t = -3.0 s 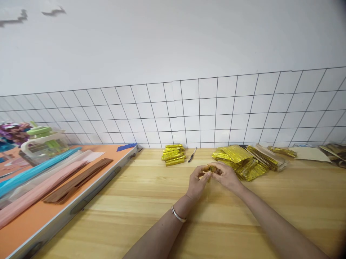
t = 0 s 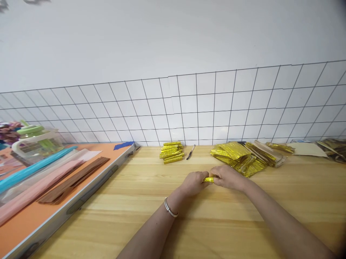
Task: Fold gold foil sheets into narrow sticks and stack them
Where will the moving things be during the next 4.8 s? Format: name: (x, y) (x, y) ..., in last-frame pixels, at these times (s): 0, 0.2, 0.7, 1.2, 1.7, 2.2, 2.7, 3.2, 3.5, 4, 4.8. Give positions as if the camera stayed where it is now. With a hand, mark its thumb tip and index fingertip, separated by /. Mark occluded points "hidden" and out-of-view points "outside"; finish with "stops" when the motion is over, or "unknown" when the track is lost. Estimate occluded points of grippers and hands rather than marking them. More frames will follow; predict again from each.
folded gold foil sheet: (209, 180) (209, 180) (207, 176) (206, 168) (208, 169) (208, 177) (208, 177) (208, 177) (208, 177) (208, 176) (205, 177)
left hand: (211, 182)/(207, 181) (211, 182)/(207, 181) (209, 179)/(205, 178) (209, 174)/(209, 167) (206, 174)/(207, 167) (204, 179)/(206, 176) (204, 178)/(206, 176) (205, 177)/(208, 174) (205, 177)/(208, 175) (205, 176)/(207, 176) (199, 180)/(200, 175)
right hand: (214, 179)/(215, 181) (214, 179)/(215, 181) (213, 176)/(208, 176) (207, 172)/(204, 163) (212, 172)/(208, 166) (211, 181)/(208, 176) (211, 179)/(208, 176) (211, 178)/(207, 173) (212, 177)/(207, 175) (210, 180)/(208, 175) (210, 180)/(208, 174)

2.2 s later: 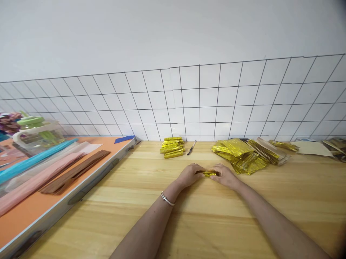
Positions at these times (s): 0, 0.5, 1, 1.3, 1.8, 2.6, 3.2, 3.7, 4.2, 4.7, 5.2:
folded gold foil sheet: (208, 173) (208, 174) (209, 173) (208, 173) (209, 173) (205, 173) (204, 174) (204, 174) (204, 174) (207, 173) (208, 164)
left hand: (204, 175)/(207, 172) (204, 174)/(207, 172) (205, 173)/(209, 171) (206, 173)/(208, 172) (205, 172)/(208, 172) (199, 176)/(200, 171) (200, 175)/(200, 171) (194, 177)/(194, 169) (199, 177)/(201, 172) (203, 178)/(204, 169) (207, 169)/(207, 166)
right hand: (211, 177)/(208, 173) (212, 175)/(209, 172) (212, 174)/(207, 170) (213, 174)/(208, 171) (210, 177)/(208, 171) (211, 177)/(208, 171) (211, 176)/(207, 171) (211, 178)/(209, 166) (211, 177)/(208, 171) (211, 175)/(207, 170) (211, 167)/(211, 154)

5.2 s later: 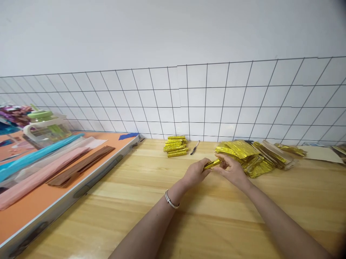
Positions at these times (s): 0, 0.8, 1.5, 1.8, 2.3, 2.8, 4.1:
right hand: (215, 168)/(215, 155) (218, 164)/(214, 159) (216, 164)/(219, 160) stops

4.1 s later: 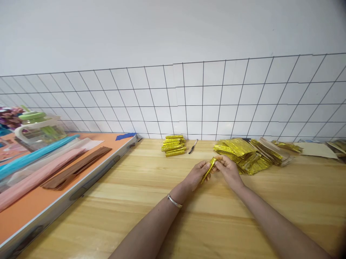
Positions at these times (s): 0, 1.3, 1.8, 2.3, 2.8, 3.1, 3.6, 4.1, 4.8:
left hand: (210, 163)/(213, 170) (214, 170)/(211, 168) (211, 171)/(210, 168) (209, 174)/(207, 169) (208, 175)/(208, 170) (207, 172)/(204, 170) (208, 175)/(209, 172) (205, 176)/(204, 171) (196, 174)/(196, 170)
right hand: (216, 162)/(215, 160) (214, 165)/(217, 164) (212, 167)/(212, 164) (212, 171)/(209, 168) (212, 171)/(210, 170) (212, 169)/(209, 164) (205, 174)/(204, 164) (209, 176)/(206, 168) (216, 176)/(213, 172)

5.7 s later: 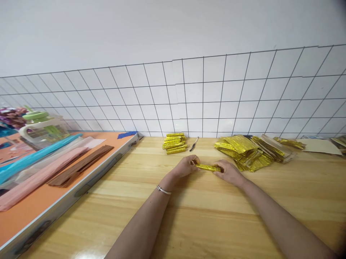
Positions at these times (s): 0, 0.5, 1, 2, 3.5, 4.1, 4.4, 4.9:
folded gold foil sheet: (207, 168) (212, 160) (210, 168) (210, 170) (213, 174) stops
left hand: (200, 170)/(199, 165) (209, 163)/(207, 155) (200, 171)/(200, 163) (199, 172)/(199, 169) (206, 175)/(208, 171) (209, 175)/(211, 175) (208, 175)/(210, 175) (211, 178)/(212, 175)
right hand: (216, 172)/(213, 166) (217, 166)/(215, 160) (218, 169)/(215, 159) (221, 173)/(218, 169) (219, 177)/(215, 172) (218, 177)/(215, 174) stops

